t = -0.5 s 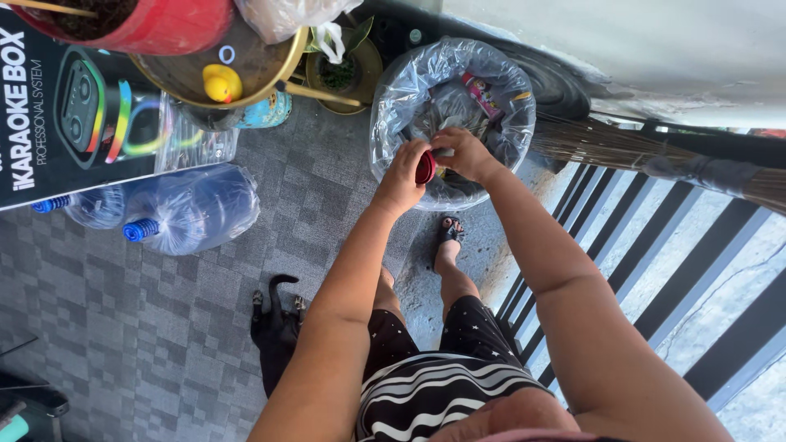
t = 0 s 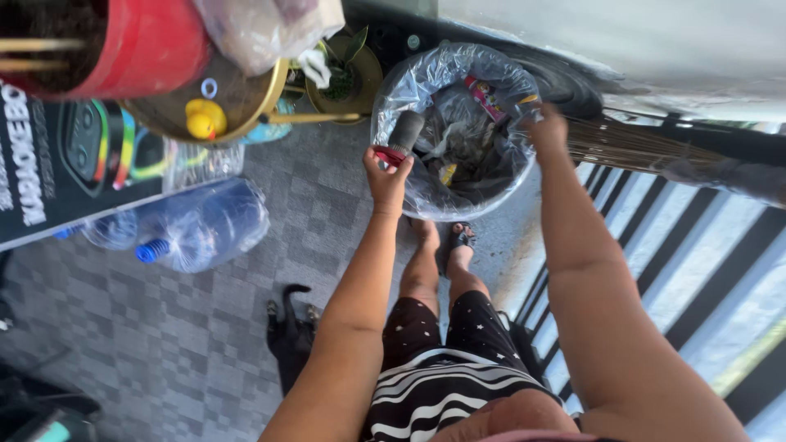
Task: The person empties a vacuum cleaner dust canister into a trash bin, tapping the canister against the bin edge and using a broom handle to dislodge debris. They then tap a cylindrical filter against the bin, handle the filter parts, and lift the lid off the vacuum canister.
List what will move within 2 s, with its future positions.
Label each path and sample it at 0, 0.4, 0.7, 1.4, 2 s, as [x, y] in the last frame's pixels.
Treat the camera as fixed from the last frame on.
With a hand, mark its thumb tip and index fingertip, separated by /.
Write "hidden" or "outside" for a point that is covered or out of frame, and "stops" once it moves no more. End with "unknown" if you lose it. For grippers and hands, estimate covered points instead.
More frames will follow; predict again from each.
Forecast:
grey cylindrical filter with red rim: [400, 138] [407, 129] [390, 136] [360, 178] [355, 201]
round black trash bin lid: [550, 80] [545, 73] [548, 65] [478, 112] [461, 137]
left hand: [411, 157]/[377, 141] [403, 148]/[387, 136] [390, 151]/[372, 142] [361, 197]/[348, 190] [347, 225]/[349, 213]
right hand: [518, 112]/[527, 88] [585, 44]/[572, 42] [589, 65]/[576, 56] [521, 179]/[521, 161] [449, 204]/[444, 201]

